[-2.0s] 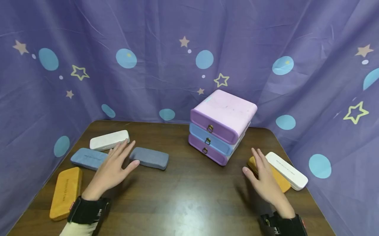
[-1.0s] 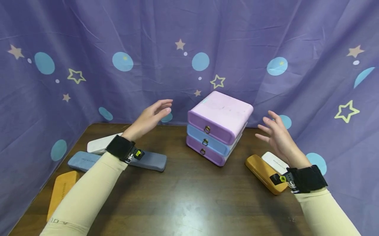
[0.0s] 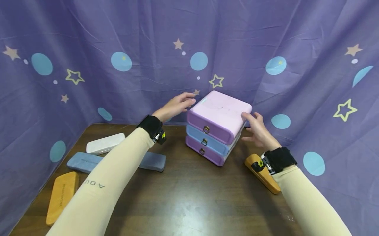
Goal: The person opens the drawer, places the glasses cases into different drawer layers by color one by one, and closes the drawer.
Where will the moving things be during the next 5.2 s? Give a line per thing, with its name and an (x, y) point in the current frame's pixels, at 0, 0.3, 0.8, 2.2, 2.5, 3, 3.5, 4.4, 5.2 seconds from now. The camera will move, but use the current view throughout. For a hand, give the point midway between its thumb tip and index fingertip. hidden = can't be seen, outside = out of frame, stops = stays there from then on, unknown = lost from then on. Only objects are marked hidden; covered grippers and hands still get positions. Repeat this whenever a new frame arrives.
pink and purple three-drawer organizer: (218, 127) (218, 127) (218, 127) (214, 127) (212, 127) (207, 126) (204, 125) (196, 125) (191, 125)
purple drawer with ring pull: (208, 128) (208, 128) (208, 128) (207, 130) (206, 130) (204, 131) (202, 131) (195, 132) (190, 132)
left hand: (200, 97) (206, 98) (209, 100) (206, 100) (204, 100) (199, 101) (195, 102) (183, 104) (178, 104)
right hand: (255, 112) (251, 112) (249, 113) (242, 109) (239, 108) (233, 107) (230, 105) (220, 103) (214, 102)

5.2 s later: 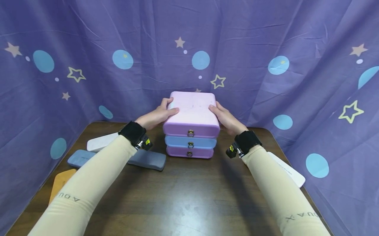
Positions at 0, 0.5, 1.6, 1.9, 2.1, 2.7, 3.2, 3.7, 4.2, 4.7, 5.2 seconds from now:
right hand: (215, 101) (215, 101) (215, 102) (224, 102) (230, 106) (206, 139) (195, 138) (190, 136) (191, 133) (190, 135) (190, 137)

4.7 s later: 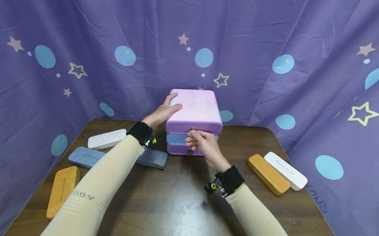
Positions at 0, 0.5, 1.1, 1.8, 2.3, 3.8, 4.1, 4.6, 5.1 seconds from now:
purple drawer with ring pull: (194, 128) (194, 130) (194, 132) (195, 134) (195, 135) (195, 139) stops
right hand: (193, 133) (193, 136) (193, 139) (194, 142) (193, 145) (193, 152) (194, 153) (193, 157) (193, 159)

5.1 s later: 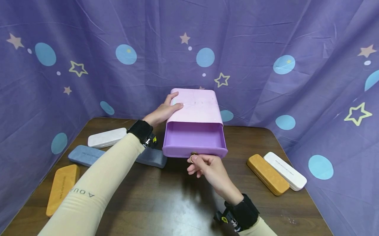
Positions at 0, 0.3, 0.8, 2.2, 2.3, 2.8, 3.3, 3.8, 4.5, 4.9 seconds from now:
right hand: (194, 159) (194, 160) (193, 162) (193, 167) (193, 167) (195, 168) (226, 173) (254, 158) (265, 162) (266, 168)

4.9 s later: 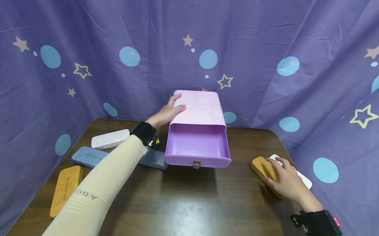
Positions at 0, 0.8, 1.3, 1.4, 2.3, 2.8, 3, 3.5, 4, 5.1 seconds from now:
orange glasses case: (269, 177) (269, 177) (269, 177) (268, 176) (267, 176) (266, 175) (265, 173) (265, 157) (260, 145) (231, 142)
right hand: (270, 170) (270, 176) (270, 178) (271, 179) (271, 181) (270, 178) (269, 174) (269, 159) (265, 148) (233, 146)

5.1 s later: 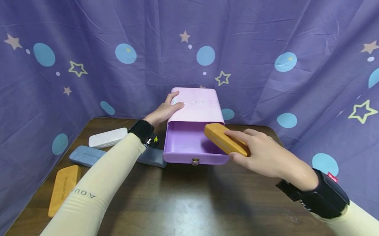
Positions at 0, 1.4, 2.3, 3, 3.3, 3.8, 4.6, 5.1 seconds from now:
orange glasses case: (227, 140) (214, 135) (210, 134) (209, 134) stops
right hand: (231, 144) (218, 137) (216, 136) (213, 135) (213, 135) (213, 135) (210, 137) (209, 138)

